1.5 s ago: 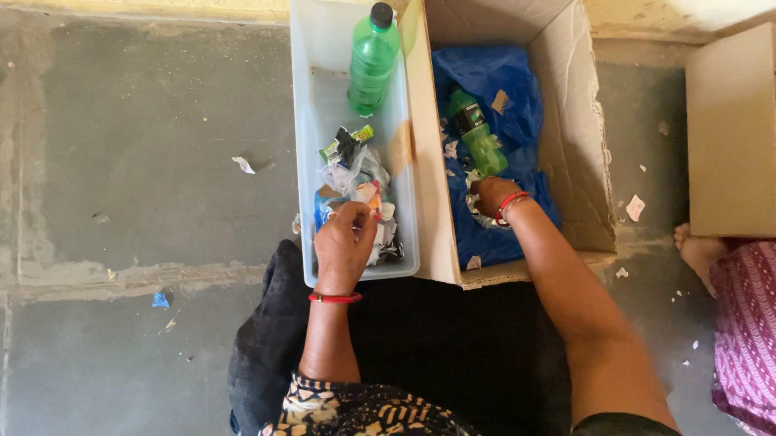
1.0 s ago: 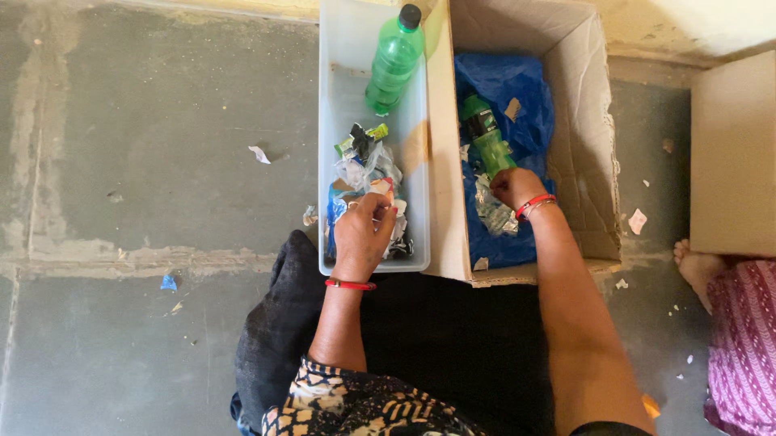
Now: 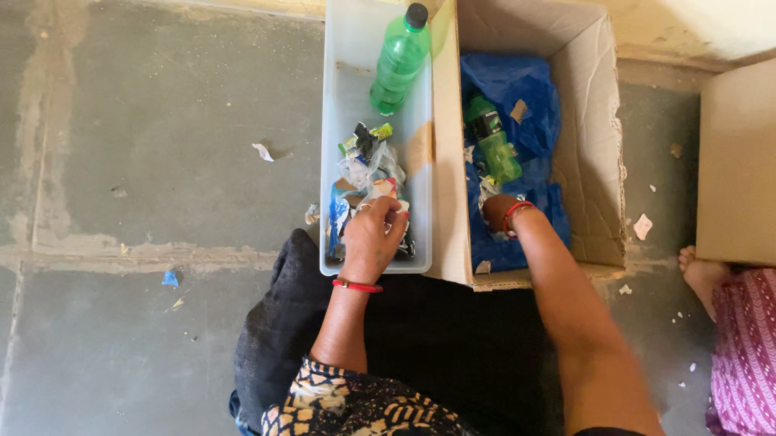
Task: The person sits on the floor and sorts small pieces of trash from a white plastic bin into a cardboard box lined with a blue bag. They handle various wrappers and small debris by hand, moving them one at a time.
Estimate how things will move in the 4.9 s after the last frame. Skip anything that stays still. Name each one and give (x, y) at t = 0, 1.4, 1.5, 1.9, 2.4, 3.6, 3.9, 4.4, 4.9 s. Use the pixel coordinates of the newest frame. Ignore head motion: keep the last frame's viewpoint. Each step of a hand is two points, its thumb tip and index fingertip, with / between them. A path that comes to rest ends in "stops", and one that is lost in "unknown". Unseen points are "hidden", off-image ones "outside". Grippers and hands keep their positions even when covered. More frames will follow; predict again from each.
pale green printed wrapper: hidden (447, 216) (424, 211) (402, 209) stops
small blue wrapper scrap: hidden hidden hidden hidden hidden (504, 168) (471, 203) (448, 225) (444, 237)
left hand: (403, 215)/(396, 209) (426, 226)/(423, 217) (405, 217)/(401, 206) (404, 238)/(393, 217) (402, 220)/(392, 208) (427, 229)/(421, 217) (438, 230)/(433, 215) (435, 234)/(432, 229) (446, 243)/(444, 235)
right hand: (494, 225)/(493, 220) (482, 205)/(480, 196) (516, 183)/(519, 178) (574, 166)/(579, 161) (525, 184)/(526, 174) (500, 193)/(499, 191) (473, 223)/(470, 208) (463, 227)/(462, 217) (459, 235)/(457, 232)

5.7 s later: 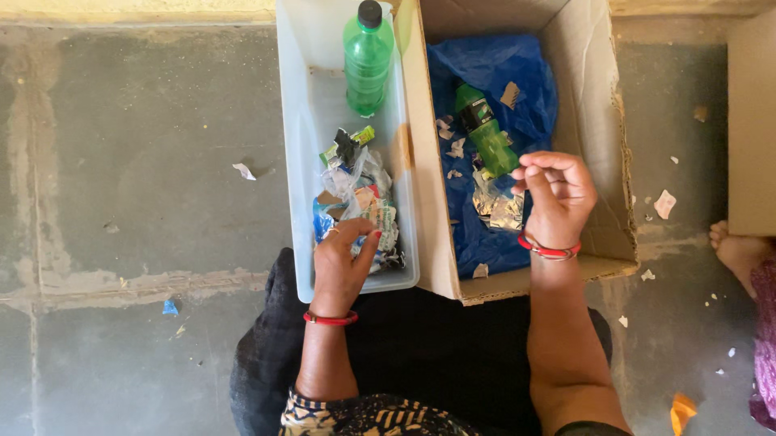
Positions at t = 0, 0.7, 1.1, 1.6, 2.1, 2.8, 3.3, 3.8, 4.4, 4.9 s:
blue foil wrapper piece: hidden hidden hidden hidden (493, 150) (426, 242) (365, 236) hidden hidden (329, 235)
left hand: (375, 234)/(371, 228) (378, 225)/(373, 221) (381, 225)/(375, 223) (421, 246)/(413, 228) (467, 275)/(449, 274) (424, 249)/(421, 241) (353, 236)/(354, 227) (379, 229)/(372, 224) (379, 229)/(372, 223) (397, 228)/(398, 218)
right hand: (534, 166)/(539, 162) (526, 161)/(530, 152) (506, 207)/(498, 190) (483, 175)/(476, 169) (509, 177)/(498, 163) (450, 250)/(441, 244) (559, 182)/(555, 174) (518, 183)/(517, 168) (486, 209)/(476, 200) (466, 228)/(451, 224)

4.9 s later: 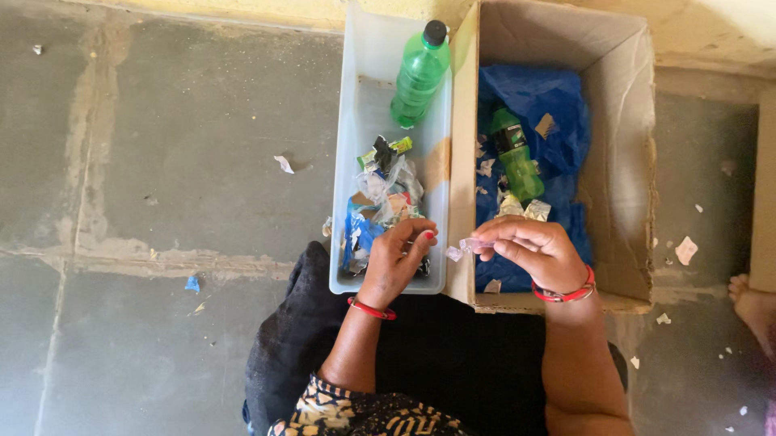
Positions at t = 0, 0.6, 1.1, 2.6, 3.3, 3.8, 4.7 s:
gold and blue wrapper: hidden hidden hidden hidden hidden (510, 185) (452, 249)
left hand: (431, 236)/(431, 227) (443, 251)/(445, 248) (444, 254)/(446, 250) (397, 234)/(394, 229) (402, 237)/(399, 233) (410, 237)/(406, 232) (444, 252)/(448, 248)
right hand: (499, 244)/(485, 238) (485, 231)/(481, 226) (472, 243)/(469, 228) (545, 206)/(541, 195) (482, 253)/(460, 234) (521, 210)/(523, 196) (464, 264)/(458, 244)

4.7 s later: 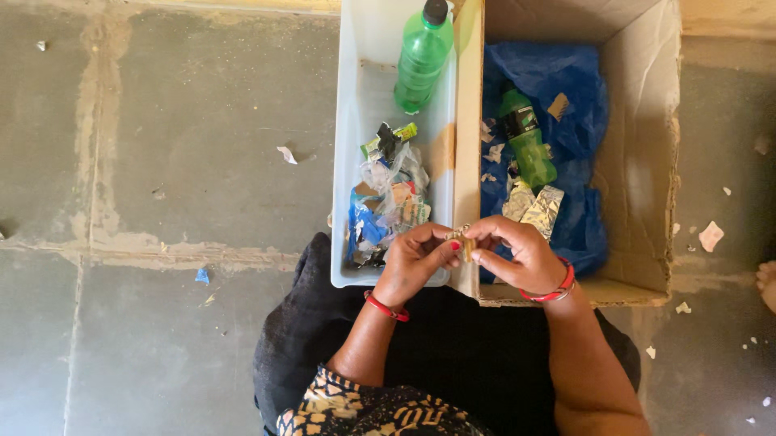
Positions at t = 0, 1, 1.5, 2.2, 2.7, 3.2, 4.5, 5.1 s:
gold and blue wrapper: (463, 241) (466, 240) (404, 201) stops
whitish plastic film scrap: hidden hidden hidden hidden hidden (489, 200) (444, 238) (421, 233)
left hand: (454, 244)/(458, 240) (456, 248)/(461, 243) (404, 229)/(402, 222) (414, 227)/(410, 220) (415, 229)/(411, 223) (442, 235)/(435, 219) (449, 245)/(447, 248) (428, 240)/(424, 219)
right hand: (474, 256)/(469, 237) (486, 234)/(477, 228) (632, 179)/(638, 172) (481, 239)/(475, 231) (474, 217)/(474, 215) (521, 225)/(512, 218) (463, 246)/(464, 242) (530, 187)/(528, 181)

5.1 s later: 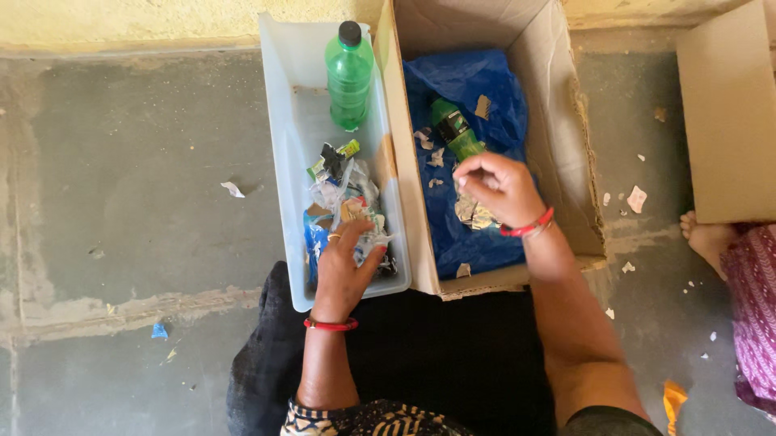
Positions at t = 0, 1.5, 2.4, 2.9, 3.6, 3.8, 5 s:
clear plastic scrap: hidden (398, 245) (396, 256) (374, 247) (376, 273) stops
red and white foil wrapper: (484, 217) (484, 217) (484, 217) (484, 217) (484, 217) (483, 209) (480, 163)
left hand: (378, 245)/(370, 226) (401, 249)/(398, 241) (402, 259)/(398, 247) (373, 249)/(369, 243) (364, 238)/(358, 234) (363, 238)/(358, 234) (378, 240)/(374, 236)
right hand: (463, 181)/(460, 175) (415, 247)/(410, 234) (412, 245)/(408, 240) (455, 203)/(453, 199) (493, 197)/(484, 187) (477, 215)/(476, 190) (488, 188)/(482, 165)

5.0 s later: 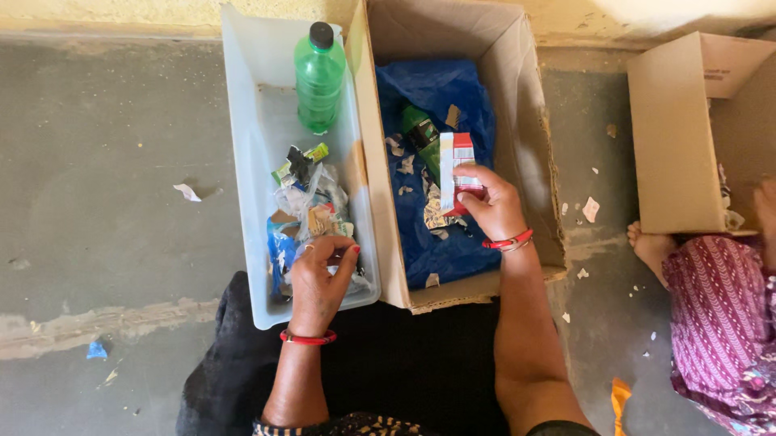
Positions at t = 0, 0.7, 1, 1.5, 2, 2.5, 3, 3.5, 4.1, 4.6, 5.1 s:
red and white foil wrapper: (457, 172) (412, 209) (366, 235) (354, 254) (312, 243) stops
silver and red foil wrapper: (436, 213) (436, 213) (436, 213) (436, 213) (436, 213) (437, 209) (411, 178) (371, 241) (340, 267) (337, 243) (339, 246)
left hand: (354, 250)/(350, 246) (394, 266)/(376, 241) (385, 263)/(368, 244) (340, 249)/(333, 244) (320, 249)/(306, 231) (321, 245)/(313, 236) (346, 243)/(342, 231) (363, 259)/(359, 236) (342, 281)/(332, 266) (340, 255)/(330, 237) (336, 250)/(330, 236)
right hand: (462, 196)/(457, 173) (410, 246)/(414, 218) (386, 276)/(376, 250) (409, 247)/(402, 223) (517, 187)/(526, 168) (453, 225)/(441, 212) (443, 202)/(444, 194) (404, 255)/(405, 242) (497, 185)/(503, 172) (433, 176)/(431, 163) (453, 171)/(448, 166)

